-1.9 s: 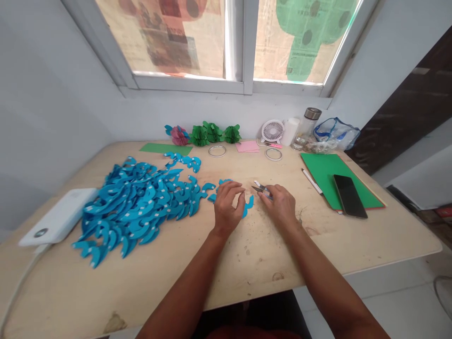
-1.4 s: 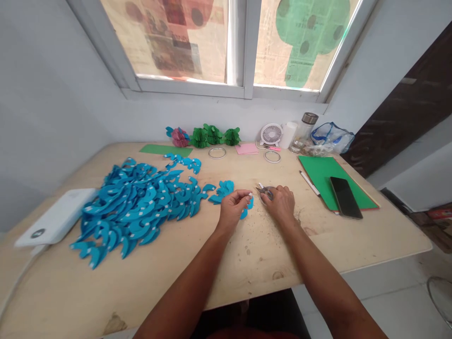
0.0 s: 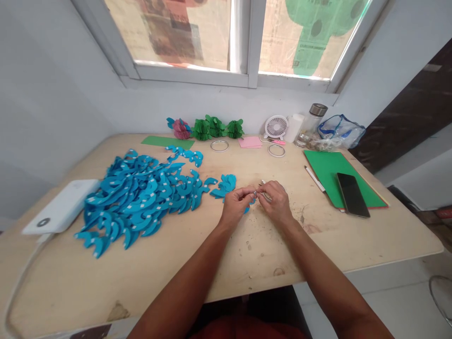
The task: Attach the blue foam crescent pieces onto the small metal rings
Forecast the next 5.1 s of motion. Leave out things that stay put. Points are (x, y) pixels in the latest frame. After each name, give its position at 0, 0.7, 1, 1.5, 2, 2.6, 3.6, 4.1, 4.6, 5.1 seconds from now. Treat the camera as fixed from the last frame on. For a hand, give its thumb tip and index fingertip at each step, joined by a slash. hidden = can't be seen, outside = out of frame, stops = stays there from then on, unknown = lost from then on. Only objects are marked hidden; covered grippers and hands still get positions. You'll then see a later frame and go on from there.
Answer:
left hand: (256, 195)/(258, 193) (256, 195)/(258, 195) (257, 197)/(258, 196) (253, 195)/(255, 192) (255, 195)/(252, 183) (252, 194)/(252, 182) (253, 194)/(252, 183) (246, 204)/(253, 191) (245, 205)/(254, 189) (252, 200)/(247, 180)

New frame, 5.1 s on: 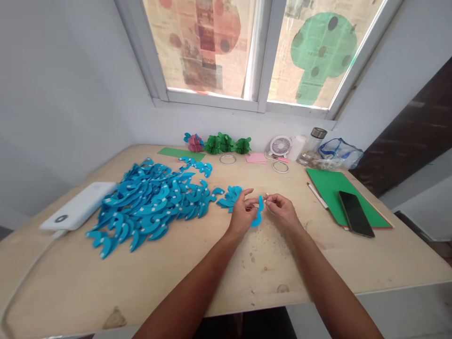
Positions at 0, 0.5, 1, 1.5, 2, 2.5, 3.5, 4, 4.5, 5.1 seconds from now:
blue foam crescent: (261, 203) (263, 209) (263, 210) (263, 208) (263, 209) (261, 214) (261, 212) (264, 210) stops

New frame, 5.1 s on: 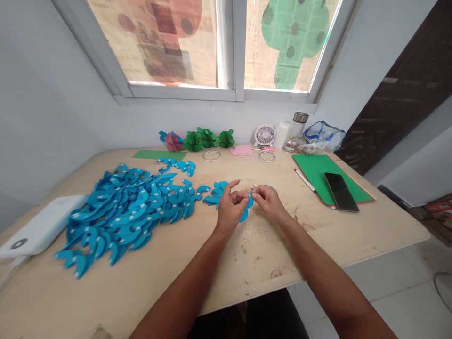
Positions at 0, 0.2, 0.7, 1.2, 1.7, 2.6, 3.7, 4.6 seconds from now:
blue foam crescent: (250, 201) (251, 199) (252, 201) (257, 201) (260, 205) (262, 206) (252, 187) (253, 186)
blue foam crescent: (244, 216) (244, 216) (244, 216) (247, 218) (249, 221) (251, 221) (248, 202) (248, 200)
left hand: (250, 199)/(240, 182) (251, 199)/(241, 182) (253, 200)/(244, 183) (257, 205)/(254, 186) (260, 207)/(256, 187) (261, 208)/(255, 186) (250, 198)/(250, 200) (248, 198)/(248, 203)
right hand: (252, 195)/(255, 200) (255, 192)/(255, 199) (252, 193)/(255, 199) (257, 190)/(255, 191) (256, 190)/(256, 190) (259, 189)/(261, 192) (252, 195)/(255, 198) (253, 195)/(255, 197)

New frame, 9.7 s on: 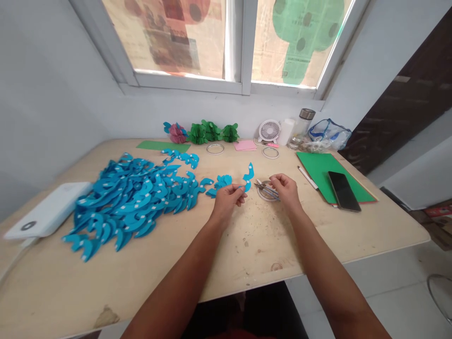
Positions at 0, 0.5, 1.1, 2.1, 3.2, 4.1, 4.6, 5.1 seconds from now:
blue foam crescent: (250, 171) (244, 174) (242, 173) (242, 173) (237, 169) (236, 166) (232, 166) (228, 168)
blue foam crescent: (247, 186) (244, 187) (243, 186) (243, 185) (240, 182) (241, 179) (240, 177) (239, 176)
left hand: (246, 188)/(246, 191) (244, 190)/(244, 186) (242, 188)/(242, 184) (242, 187)/(242, 184) (238, 182)/(238, 183) stops
right hand: (271, 178)/(269, 180) (269, 184)/(266, 182) (262, 178)/(259, 181) (258, 179)/(258, 182) (257, 171)/(257, 173) (243, 181)/(244, 183) (241, 182)/(243, 185) (241, 183)/(242, 186)

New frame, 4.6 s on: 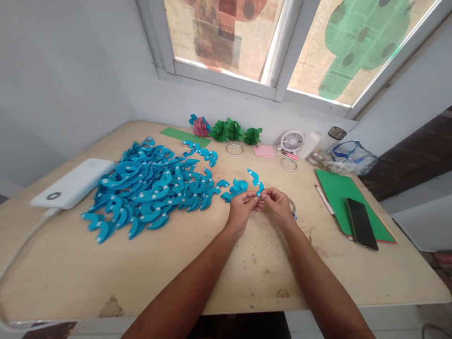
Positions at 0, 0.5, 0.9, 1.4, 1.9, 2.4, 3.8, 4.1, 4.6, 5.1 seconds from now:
blue foam crescent: (254, 177) (250, 178) (252, 177) (251, 178) (250, 177) (250, 178) (247, 184) (251, 182) (252, 190) (261, 195)
blue foam crescent: (261, 189) (259, 188) (260, 188) (259, 188) (257, 188) (258, 189) (251, 198) (253, 199) (256, 205) (261, 213)
left hand: (261, 197)/(259, 195) (261, 197)/(258, 196) (260, 198)/(259, 196) (259, 196)/(258, 196) (256, 196)/(256, 195) (257, 196)/(257, 195) (251, 194)/(248, 189) (252, 194)/(249, 190) (257, 196)/(248, 191) (262, 203)/(259, 198)
right hand: (261, 196)/(261, 198) (260, 196)/(259, 198) (260, 197)/(260, 198) (260, 197)/(259, 199) (260, 198)/(255, 198) (264, 194)/(261, 193) (253, 199)/(256, 205) (261, 195)/(259, 205) (278, 190)/(273, 195) (278, 196)/(274, 194)

